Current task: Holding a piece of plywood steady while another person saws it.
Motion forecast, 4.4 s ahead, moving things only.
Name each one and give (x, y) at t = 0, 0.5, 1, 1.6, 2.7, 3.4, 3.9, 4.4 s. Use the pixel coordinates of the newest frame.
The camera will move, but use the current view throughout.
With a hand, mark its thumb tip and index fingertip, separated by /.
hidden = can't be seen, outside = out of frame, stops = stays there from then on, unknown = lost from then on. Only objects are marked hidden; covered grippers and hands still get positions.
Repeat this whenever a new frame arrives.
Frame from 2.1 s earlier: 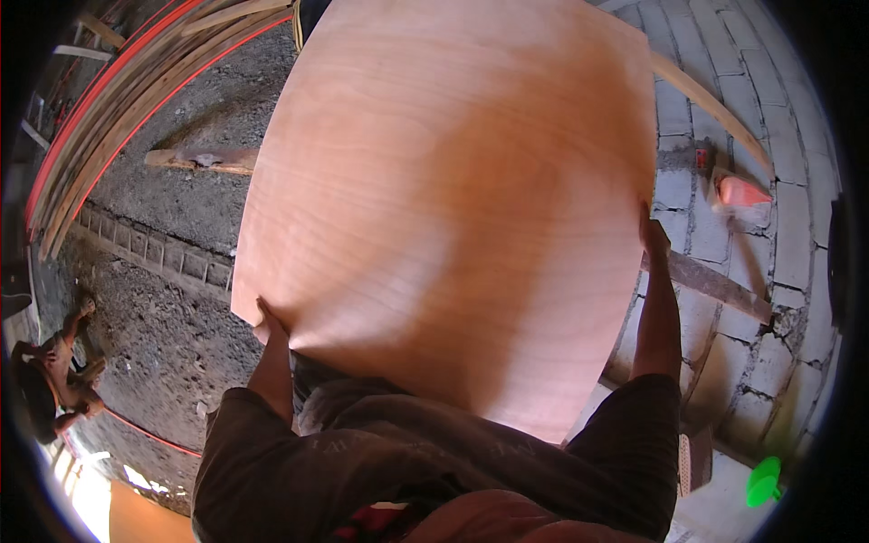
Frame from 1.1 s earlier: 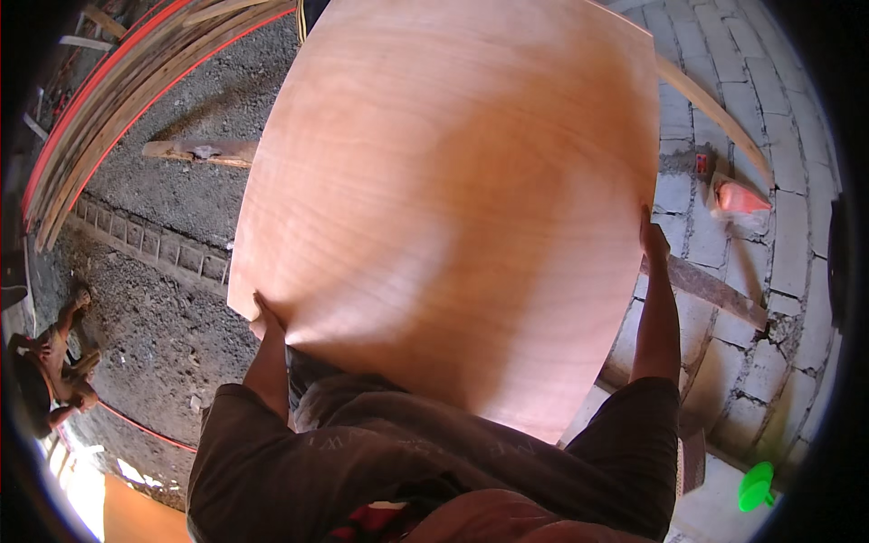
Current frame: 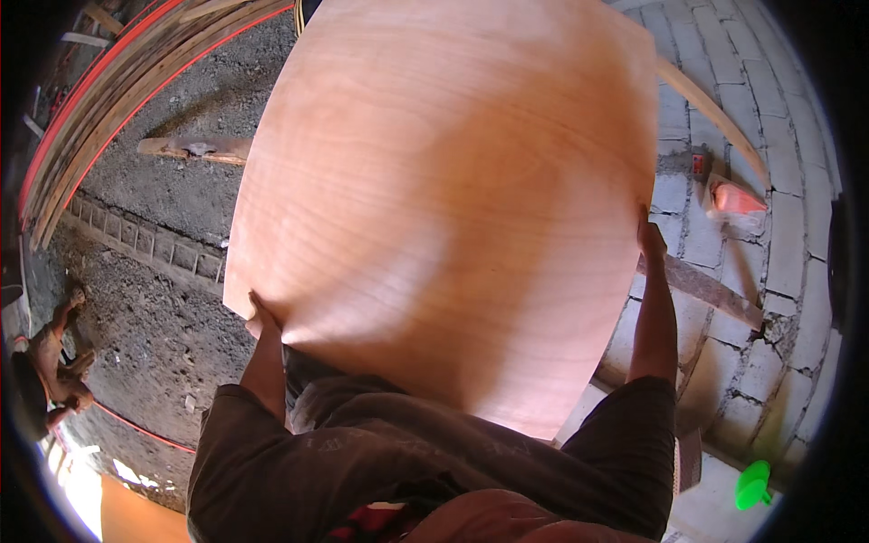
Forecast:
large plywood sheet: (451, 190) (450, 183) (457, 168) (468, 163) (482, 144) (476, 146) (462, 150) (438, 160)
left hand: (253, 290)/(270, 306) (253, 291)/(268, 311) (250, 290)/(262, 309) (248, 297)/(266, 306) (237, 308)/(249, 323) (234, 312)/(260, 315) (235, 314)/(257, 311) (241, 317)/(259, 325)
right hand: (641, 208)/(641, 234) (640, 208)/(640, 233) (639, 207)/(640, 234) (634, 203)/(651, 197) (622, 102)/(641, 94) (623, 101)/(640, 91) (622, 112)/(630, 96) (635, 114)/(637, 97)

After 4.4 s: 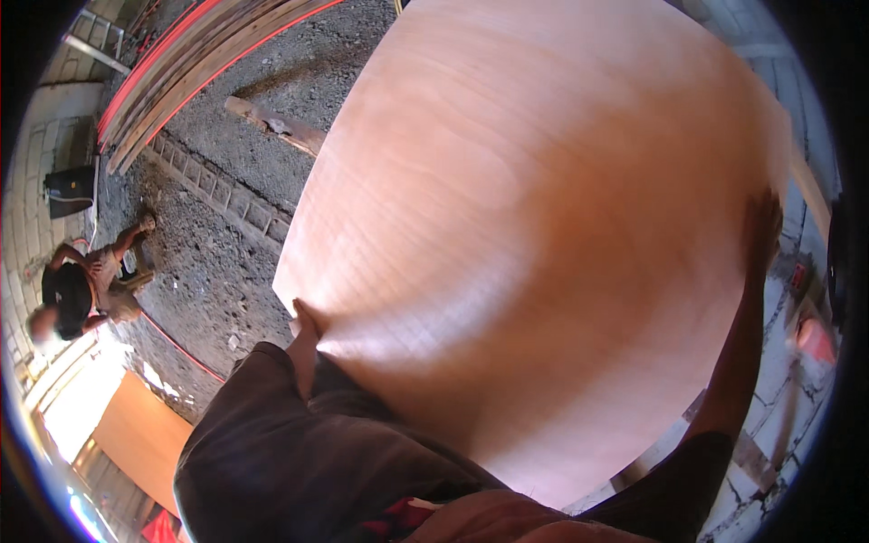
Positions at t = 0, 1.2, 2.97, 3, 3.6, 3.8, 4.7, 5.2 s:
large plywood sheet: (523, 210) (540, 208) (538, 204) stops
right hand: (758, 211)/(767, 191) (755, 203)/(773, 189) (755, 203)/(773, 189) (755, 203)/(773, 188) (753, 201)/(773, 186) (756, 202)/(774, 188) (755, 208)/(779, 204) (758, 207)/(781, 204)

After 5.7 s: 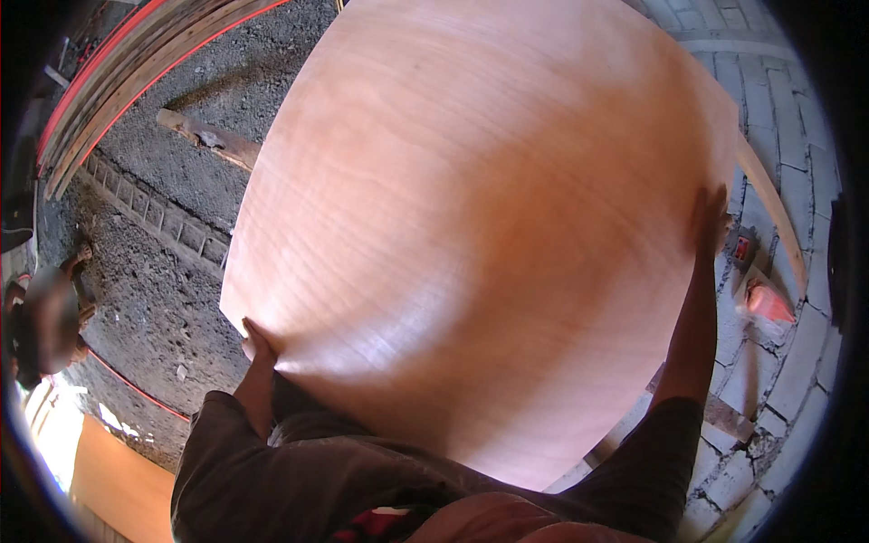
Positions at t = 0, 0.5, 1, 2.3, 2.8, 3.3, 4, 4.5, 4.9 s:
large plywood sheet: (478, 201) (482, 204) (478, 196) (519, 231) (527, 240) (525, 246) (518, 247) (510, 245) (497, 247)
left hand: (242, 319)/(260, 326) (244, 317)/(259, 332) (243, 317)/(259, 331) (241, 296)/(261, 299) (246, 285)/(275, 283) (259, 299)/(284, 304) (250, 300)/(273, 306) (252, 311)/(279, 311) (252, 314)/(282, 318)
right hand: (700, 192)/(722, 188) (702, 194)/(722, 185) (700, 191)/(721, 182) (679, 351)/(692, 349) (668, 348)/(668, 353) (682, 308)/(712, 302) (685, 299)/(710, 290) (683, 292)/(706, 285) (681, 287)/(704, 280)

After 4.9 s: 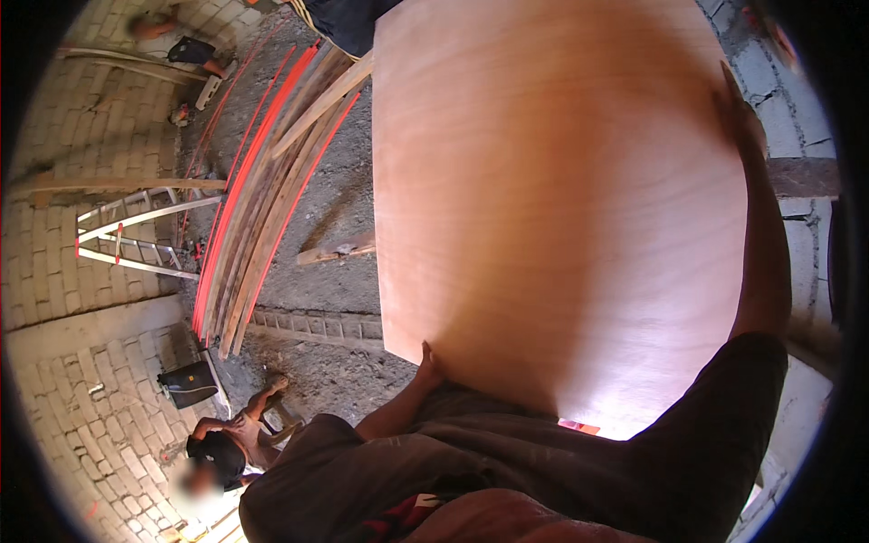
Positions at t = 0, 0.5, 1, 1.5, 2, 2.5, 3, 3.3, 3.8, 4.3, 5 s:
large plywood sheet: (546, 183) (543, 181) (537, 165) (539, 171) stops
left hand: (425, 342)/(452, 339) (426, 342)/(451, 338) (388, 333)/(377, 348) (396, 317)/(398, 331) (392, 318)/(399, 334) (392, 318)/(400, 331) stops
right hand: (716, 94)/(723, 67) (718, 93)/(726, 67) (728, 110)/(717, 85) (728, 100)/(728, 69) stops

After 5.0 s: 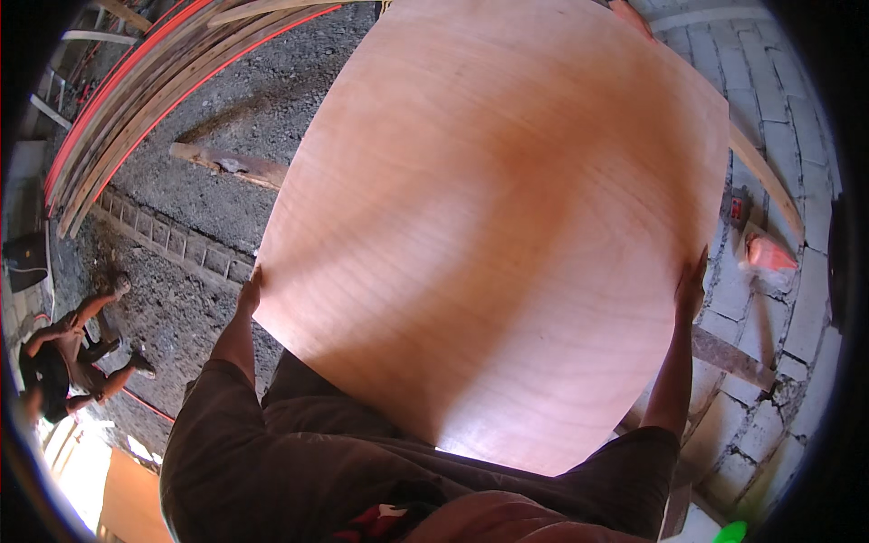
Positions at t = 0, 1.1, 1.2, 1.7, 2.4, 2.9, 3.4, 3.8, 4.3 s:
large plywood sheet: (498, 212) (499, 212) (498, 212) (497, 214) (498, 208) (498, 207) (510, 189) stops
left hand: (257, 269)/(257, 277) (260, 271)/(254, 284) (259, 271)/(254, 284) (259, 271)/(252, 284) (261, 272)/(254, 285) (263, 272)/(255, 284) (262, 274)/(253, 282) (271, 280)/(259, 264) (266, 270)/(255, 274)

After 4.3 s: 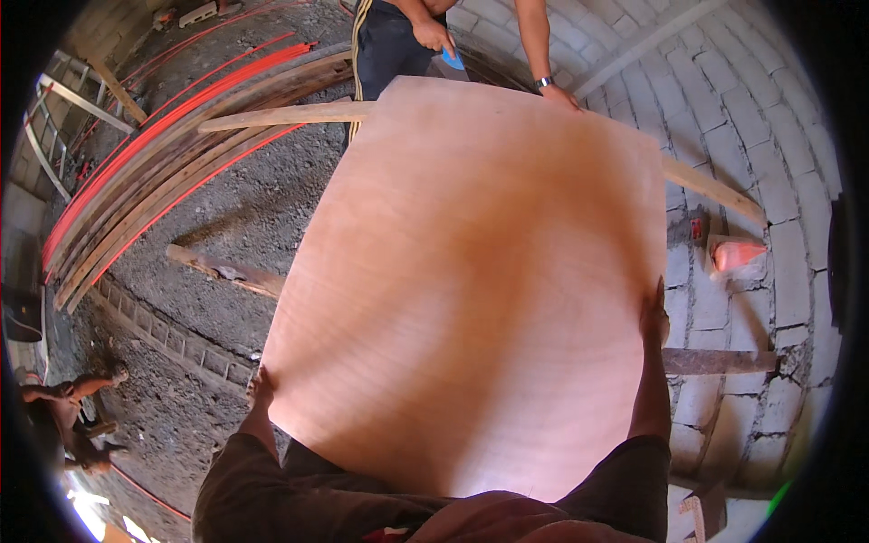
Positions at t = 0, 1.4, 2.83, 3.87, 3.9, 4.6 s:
left hand: (267, 371)/(256, 375) (268, 385)/(261, 370) (266, 375)/(253, 377) (271, 388)/(264, 370) stops

